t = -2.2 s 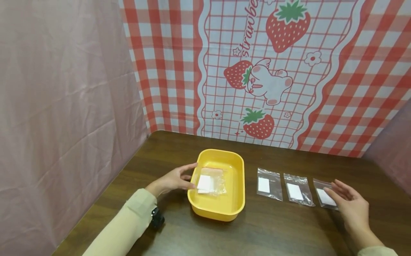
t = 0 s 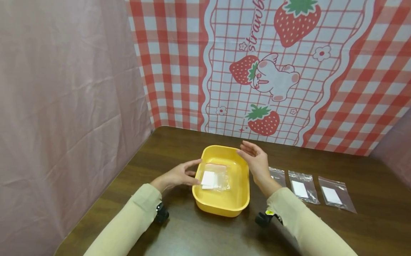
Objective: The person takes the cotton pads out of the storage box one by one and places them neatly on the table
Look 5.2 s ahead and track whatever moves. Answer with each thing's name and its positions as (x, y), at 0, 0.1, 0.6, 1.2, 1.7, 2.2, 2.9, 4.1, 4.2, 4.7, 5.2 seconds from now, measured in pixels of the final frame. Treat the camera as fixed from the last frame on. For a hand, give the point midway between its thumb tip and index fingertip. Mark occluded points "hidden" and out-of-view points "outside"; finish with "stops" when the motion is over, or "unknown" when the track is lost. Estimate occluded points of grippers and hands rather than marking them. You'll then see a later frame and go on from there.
clear zip bag with white cotton pad: (215, 176) (215, 176) (215, 176) (215, 176) (215, 176) (212, 177) (211, 180) (212, 166) (212, 166) (221, 167) (239, 177)
right hand: (243, 145) (240, 143) (225, 142) (213, 159) (211, 176) (213, 177) (211, 179) (212, 167) (213, 166) (221, 166) (238, 176)

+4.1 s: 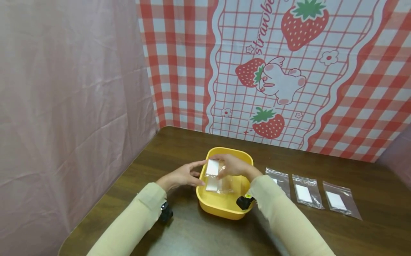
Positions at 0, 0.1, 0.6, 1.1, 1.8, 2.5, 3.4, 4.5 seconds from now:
clear zip bag with white cotton pad: (216, 167) (217, 167) (226, 168) (245, 180) (274, 209) (283, 226) (282, 227) (276, 227)
right hand: (216, 168) (217, 167) (225, 167) (242, 178) (270, 206) (278, 223) (282, 230) (258, 181)

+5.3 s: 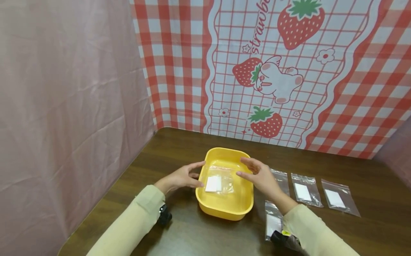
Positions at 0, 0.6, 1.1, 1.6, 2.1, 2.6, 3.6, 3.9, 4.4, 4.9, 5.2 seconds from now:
clear zip bag with white cotton pad: (219, 181) (219, 181) (219, 181) (219, 181) (216, 182) (215, 180) (219, 172) (223, 172) (232, 177) (248, 188) (260, 200)
right hand: (242, 165) (232, 150) (225, 149) (213, 168) (216, 182) (217, 180) (220, 171) (224, 171) (233, 175) (248, 185) (260, 195)

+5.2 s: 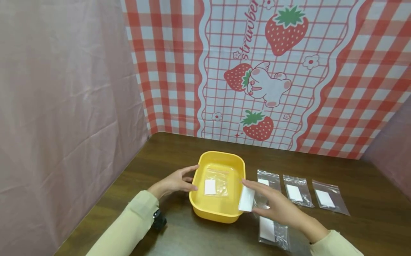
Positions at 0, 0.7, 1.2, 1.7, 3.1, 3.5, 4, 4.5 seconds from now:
clear zip bag with white cotton pad: (250, 198) (287, 222) (309, 231) (308, 235) (302, 223) stops
right hand: (251, 195) (286, 219) (305, 226) (307, 233) (293, 192) (288, 184) (268, 173) (253, 162)

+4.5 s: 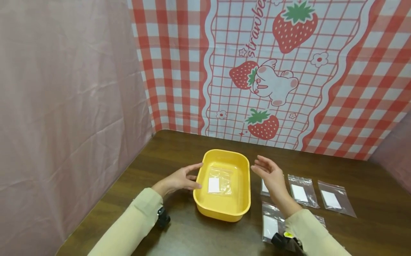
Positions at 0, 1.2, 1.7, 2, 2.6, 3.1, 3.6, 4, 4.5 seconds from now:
clear zip bag with white cotton pad: (220, 182) (220, 182) (220, 182) (215, 182) (215, 179) (214, 172) (219, 169) (228, 178) (247, 192)
right hand: (257, 161) (224, 152) (216, 174) (217, 181) (219, 179) (218, 170) (220, 166) (230, 175) (250, 188)

